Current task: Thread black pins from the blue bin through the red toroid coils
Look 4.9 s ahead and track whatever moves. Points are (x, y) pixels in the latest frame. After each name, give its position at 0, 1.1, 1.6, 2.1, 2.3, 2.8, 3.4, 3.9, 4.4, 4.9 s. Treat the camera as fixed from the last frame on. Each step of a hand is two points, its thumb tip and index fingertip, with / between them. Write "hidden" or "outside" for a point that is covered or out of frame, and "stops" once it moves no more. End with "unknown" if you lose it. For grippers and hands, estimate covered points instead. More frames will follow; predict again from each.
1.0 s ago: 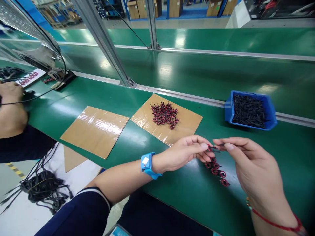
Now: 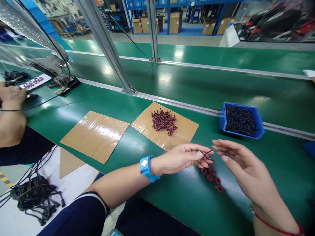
red toroid coil: (205, 156) (156, 131) (156, 130) hidden hidden hidden hidden hidden hidden hidden
red toroid coil: hidden (202, 163) (202, 163) (202, 163) (203, 159) (202, 156) (203, 160) (204, 161) stops
black pin: hidden hidden hidden hidden (239, 119) (213, 156) (208, 160) (228, 155) (225, 158) (217, 162)
left hand: (207, 156)/(212, 153) (157, 134)/(156, 130) (154, 137)/(152, 126) (200, 168)/(200, 159) (203, 162)/(203, 158) (206, 161)/(203, 153) (208, 165)/(206, 159) (209, 163)/(206, 159) (209, 166)/(207, 161) (209, 166)/(209, 162)
right hand: (222, 155)/(217, 143) (223, 115)/(219, 110) (235, 119)/(234, 118) (234, 114)/(237, 118) (239, 116)/(240, 119) (211, 157)/(210, 158) (206, 161)/(206, 163) (223, 156)/(225, 155) (220, 160)/(222, 157) (218, 160)/(217, 162)

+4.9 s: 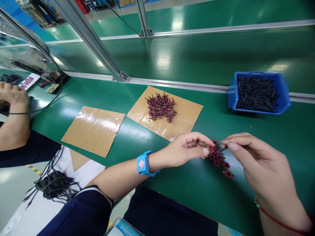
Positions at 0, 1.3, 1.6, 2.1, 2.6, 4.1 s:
red toroid coil: (211, 149) (208, 142) (202, 135) (201, 137) (203, 140) (193, 134)
black pin: (225, 147) (210, 136) (206, 130) (205, 131) (207, 134) (196, 131)
black pin: hidden hidden (254, 84) (229, 124) (223, 131) (197, 134)
left hand: (215, 153)/(215, 148) (210, 146)/(210, 139) (207, 143)/(202, 133) (206, 143)/(201, 134) (207, 146)/(203, 136) (193, 139)/(193, 133)
right hand: (226, 145)/(225, 146) (252, 98)/(253, 92) (253, 87)/(254, 87) (227, 124)/(227, 123) (219, 133)/(220, 132) (242, 123)/(245, 114)

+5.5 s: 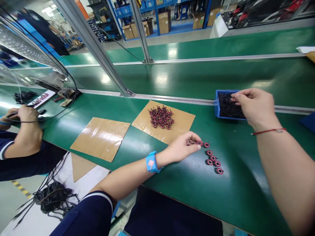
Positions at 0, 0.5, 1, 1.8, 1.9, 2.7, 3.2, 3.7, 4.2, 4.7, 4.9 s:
red toroid coil: (200, 143) (194, 139) (194, 140) (194, 140) (194, 140) (196, 140) (197, 142) (196, 141) (195, 140) (190, 134) (189, 135)
black pin: (233, 99) (206, 138) (207, 139) (207, 141) (204, 141) (201, 140) (202, 142) (200, 140) (198, 140) (192, 133) (191, 133)
left hand: (202, 148)/(201, 143) (199, 143)/(196, 139) (198, 144)/(195, 139) (198, 144)/(195, 139) (198, 144)/(195, 139) (198, 140)/(200, 139) (199, 142)/(201, 142) (198, 143)/(200, 141) (198, 141)/(199, 139) (189, 133)/(188, 134) (190, 132)/(190, 134)
right hand: (234, 95)/(233, 98) (207, 134)/(208, 136) (208, 137)/(211, 137) (208, 141)/(211, 140) (207, 142)/(208, 140) (203, 143)/(203, 140) (204, 142)/(204, 144) (210, 140)/(213, 135) (212, 140)/(211, 132) (210, 122)/(209, 123) (205, 124)/(205, 126)

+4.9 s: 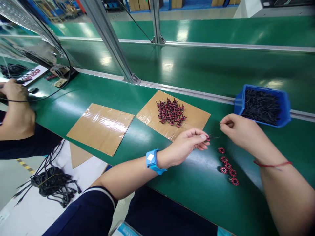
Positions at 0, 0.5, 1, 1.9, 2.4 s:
red toroid coil: (207, 138) (215, 148) (215, 148) (206, 143) (207, 146)
black pin: (224, 125) (230, 147) (225, 147) (211, 142) (212, 144)
left hand: (208, 136)/(207, 138) (218, 145)/(215, 147) (218, 145)/(216, 147) (209, 136)/(213, 133) (211, 140)/(213, 142)
right hand: (222, 125)/(221, 127) (234, 148)/(234, 145) (236, 150)/(228, 142) (208, 148)/(204, 142) (208, 150)/(204, 144)

